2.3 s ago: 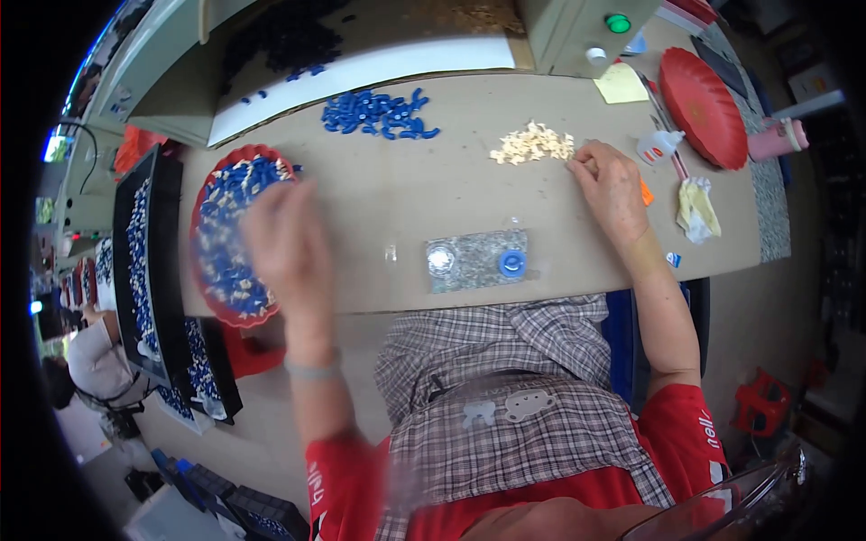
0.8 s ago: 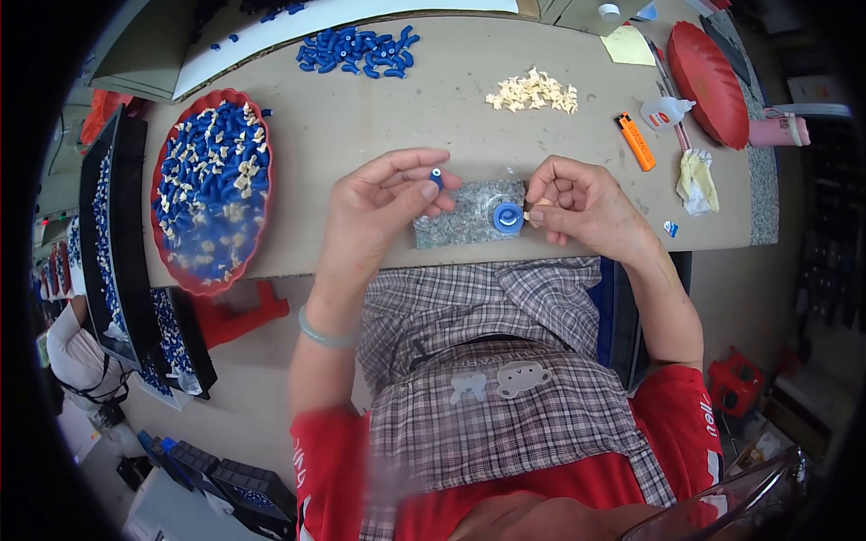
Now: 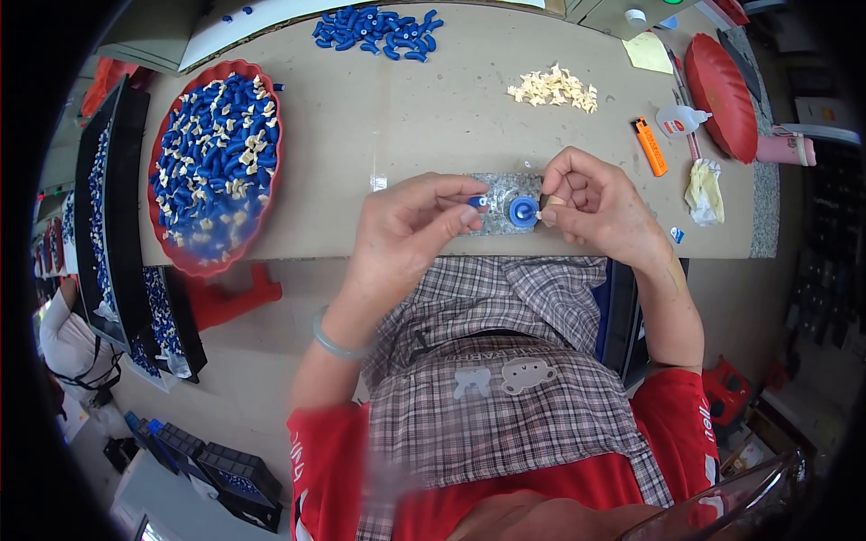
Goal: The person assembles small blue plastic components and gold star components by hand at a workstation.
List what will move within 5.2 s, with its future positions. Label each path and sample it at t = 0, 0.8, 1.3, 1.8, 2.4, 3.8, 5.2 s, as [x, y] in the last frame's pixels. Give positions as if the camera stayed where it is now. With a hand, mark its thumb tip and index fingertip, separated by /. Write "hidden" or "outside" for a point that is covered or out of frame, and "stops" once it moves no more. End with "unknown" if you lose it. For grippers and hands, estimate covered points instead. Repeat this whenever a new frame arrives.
small blue plastic component: [476, 202] [503, 224] [512, 220] hidden hidden hidden hidden
gold star component: [548, 208] [525, 224] [523, 225] hidden hidden hidden hidden
small blue plastic component: hidden hidden hidden hidden hidden [446, 176] [498, 223]
gold star component: hidden hidden hidden hidden hidden [545, 206] [527, 226]
left hand: [472, 210]/[480, 192] [500, 227]/[503, 209] [491, 219]/[506, 210] [265, 180]/[264, 154] [381, 80]/[393, 53] [444, 186]/[451, 166] [496, 230]/[500, 213]
right hand: [545, 214]/[550, 193] [526, 220]/[535, 197] [521, 216]/[534, 198] [579, 150]/[578, 141] [562, 117]/[558, 110] [549, 206]/[543, 199] [532, 220]/[536, 193]

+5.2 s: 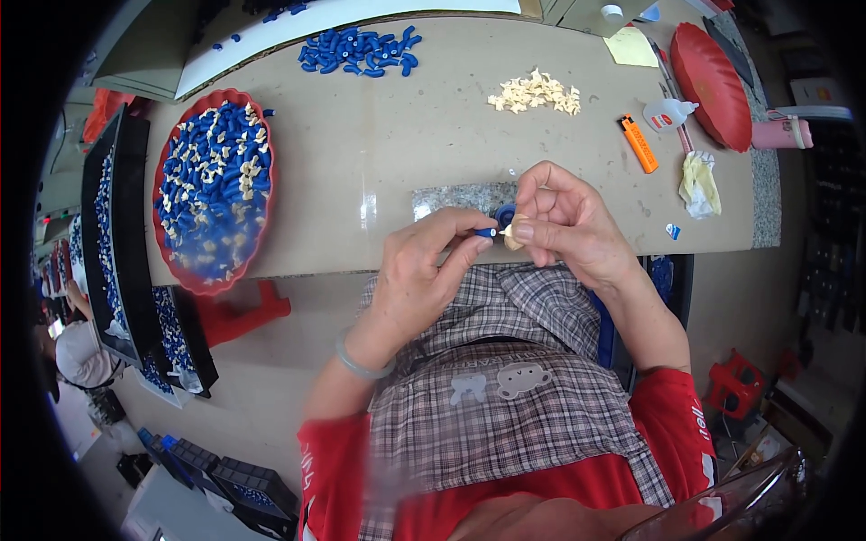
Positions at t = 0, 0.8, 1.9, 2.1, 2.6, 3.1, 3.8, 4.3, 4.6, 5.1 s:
small blue plastic component: hidden hidden hidden hidden hidden hidden [359, 86] [416, 172] [452, 190] [457, 213]
left hand: [483, 240]/[486, 223] [482, 239]/[491, 225] [319, 142]/[324, 112] [376, 96]/[385, 70] [397, 67]/[392, 57] [380, 61]/[388, 39] [360, 93]/[366, 72] [411, 181]/[414, 148] [441, 203]/[453, 183] [452, 225]/[463, 206]
right hand: [517, 227]/[520, 201] [507, 237]/[516, 208] [512, 116]/[508, 109] [516, 128]/[509, 124] [484, 137]/[481, 124] [478, 137]/[475, 133] [480, 133]/[477, 122] [520, 144]/[517, 139] [535, 138]/[534, 131] [562, 131]/[559, 129]

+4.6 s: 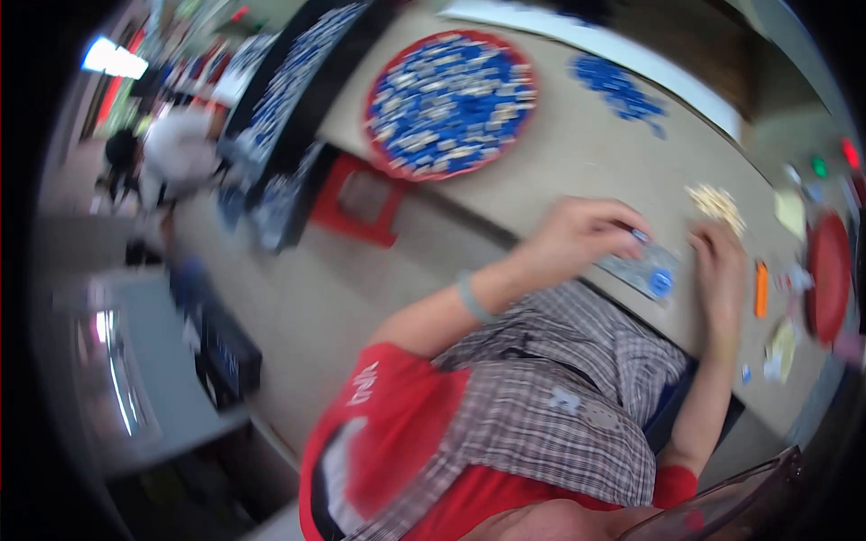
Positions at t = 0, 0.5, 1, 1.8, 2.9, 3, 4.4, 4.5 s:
small blue plastic component: [639, 235] [634, 254] [618, 263] [622, 278] [632, 293] [633, 293] hidden hidden
gold star component: hidden hidden [682, 290] [669, 292] [643, 299] [643, 300] hidden hidden
left hand: [627, 240]/[641, 231] [626, 261]/[640, 252] [612, 266]/[624, 258] [619, 280]/[628, 273] [625, 291]/[636, 282] [626, 290]/[637, 282] [432, 102]/[442, 88] [435, 103]/[445, 87]
right hand: [698, 238]/[699, 232] [716, 244]/[715, 242] [684, 287]/[686, 280] [672, 294]/[678, 279] [645, 297]/[659, 279] [644, 296]/[659, 279] [729, 282]/[731, 276] [730, 277]/[731, 270]

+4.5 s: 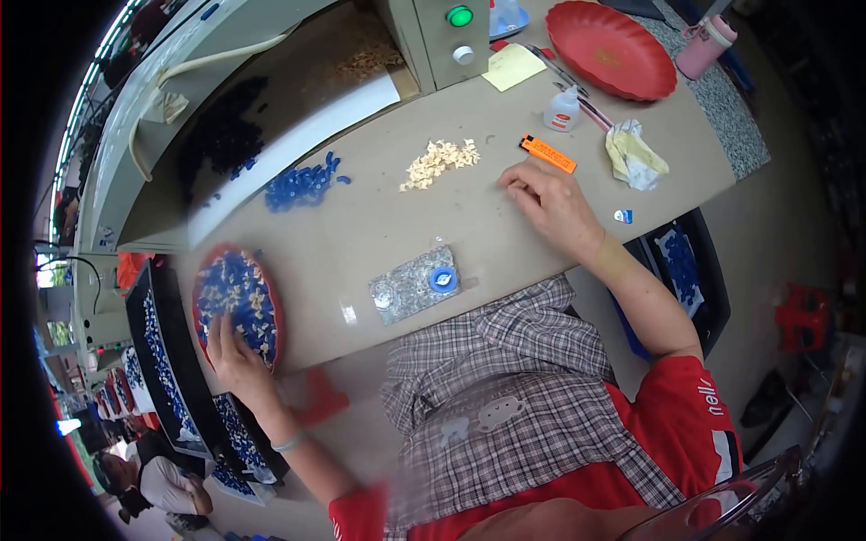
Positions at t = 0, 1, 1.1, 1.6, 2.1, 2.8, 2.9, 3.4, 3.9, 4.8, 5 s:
black tray of blue parts: [679, 268] [679, 268] [679, 268] [679, 268] [679, 268] [679, 268] [681, 273] [675, 271] [674, 276] [707, 294] [711, 283]
left hand: [229, 333]/[224, 317] [352, 295]/[341, 282] [354, 293]/[344, 280] [360, 278]/[354, 274] [312, 306]/[310, 290] [292, 299]/[292, 286] [292, 299]/[292, 286] [289, 302]/[292, 287] [285, 300]/[286, 288] [303, 295]/[304, 284] [307, 295]/[307, 282]
right hand: [513, 192]/[509, 186] [509, 148]/[499, 135] [518, 144]/[509, 131] [555, 218]/[549, 207] [631, 329]/[628, 332] [679, 323]/[672, 324] [681, 326]/[674, 326] [676, 313]/[666, 317] [685, 311]/[678, 310] [713, 336]/[706, 332] [721, 333]/[715, 326]

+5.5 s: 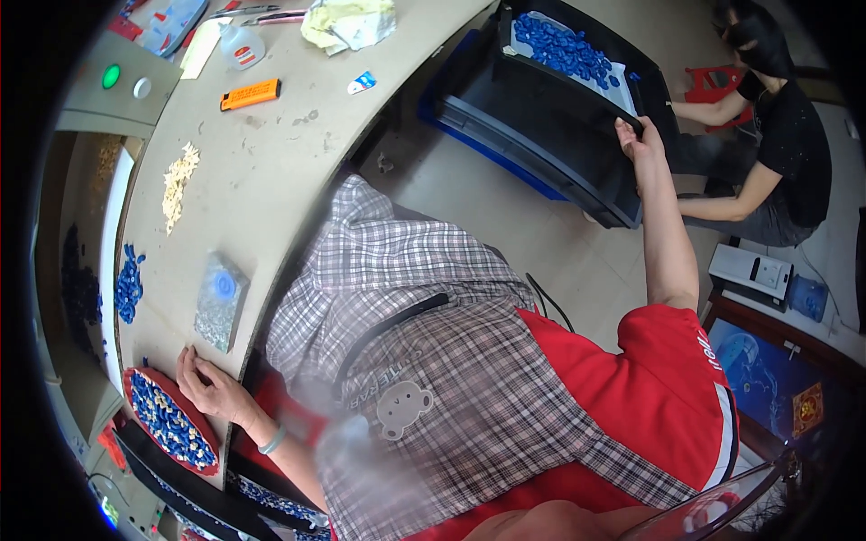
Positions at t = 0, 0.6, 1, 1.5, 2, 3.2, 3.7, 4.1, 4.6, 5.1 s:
black tray of blue parts: [576, 70] [585, 84] [570, 99] [567, 146] [577, 152] [558, 148] [551, 139] [543, 134] stops
left hand: [194, 358]/[189, 347] [197, 357]/[191, 346] [195, 357]/[189, 346] [193, 355]/[187, 344] [186, 357]/[182, 348] [182, 372]/[174, 359] [181, 377]/[173, 362] [185, 379]/[173, 363] [211, 364]/[197, 352] [169, 332]/[157, 319]
right hand: [636, 114]/[625, 113] [643, 126]/[633, 126] [630, 134]/[622, 135] [604, 182]/[596, 182] [596, 188]/[588, 194] [569, 171]/[558, 177] [551, 173]/[544, 178] [505, 198]/[505, 202] [404, 205]/[392, 208] [218, 115]/[204, 119]

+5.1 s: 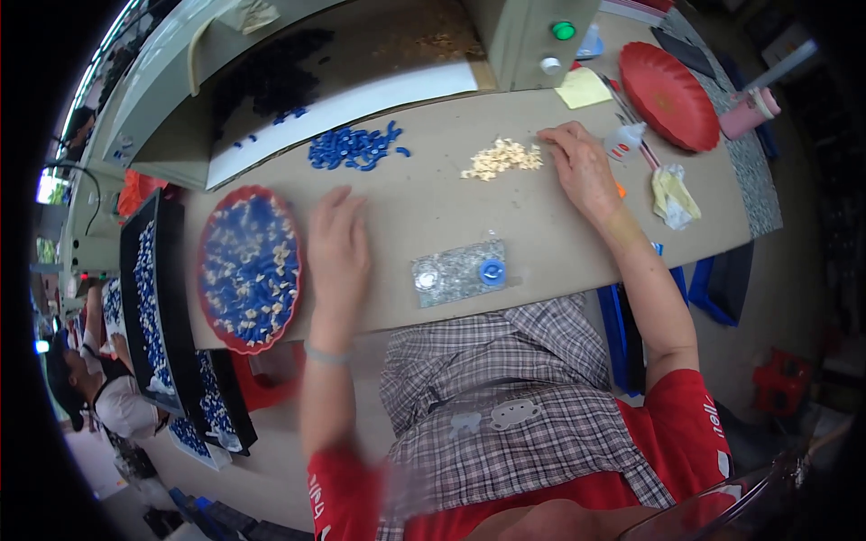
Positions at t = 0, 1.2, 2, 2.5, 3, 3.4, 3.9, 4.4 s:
small blue plastic component: hidden [388, 187] [411, 241] [397, 252] [419, 263] [423, 268] [425, 272] [435, 278]
gold star component: hidden hidden hidden [539, 197] [533, 240] [519, 265] [516, 271] [513, 272]
left hand: [356, 220]/[361, 200] [387, 196]/[385, 185] [405, 246]/[400, 234] [397, 256]/[401, 238] [420, 269]/[426, 252] [420, 273]/[423, 259] [420, 277]/[426, 263] [429, 281]/[435, 267]
right hand: [559, 150]/[546, 138] [541, 193]/[534, 183] [542, 193]/[541, 187] [543, 194]/[539, 191] [536, 234]/[529, 230] [522, 261]/[518, 256] [515, 265]/[516, 264] [523, 265]/[517, 262]

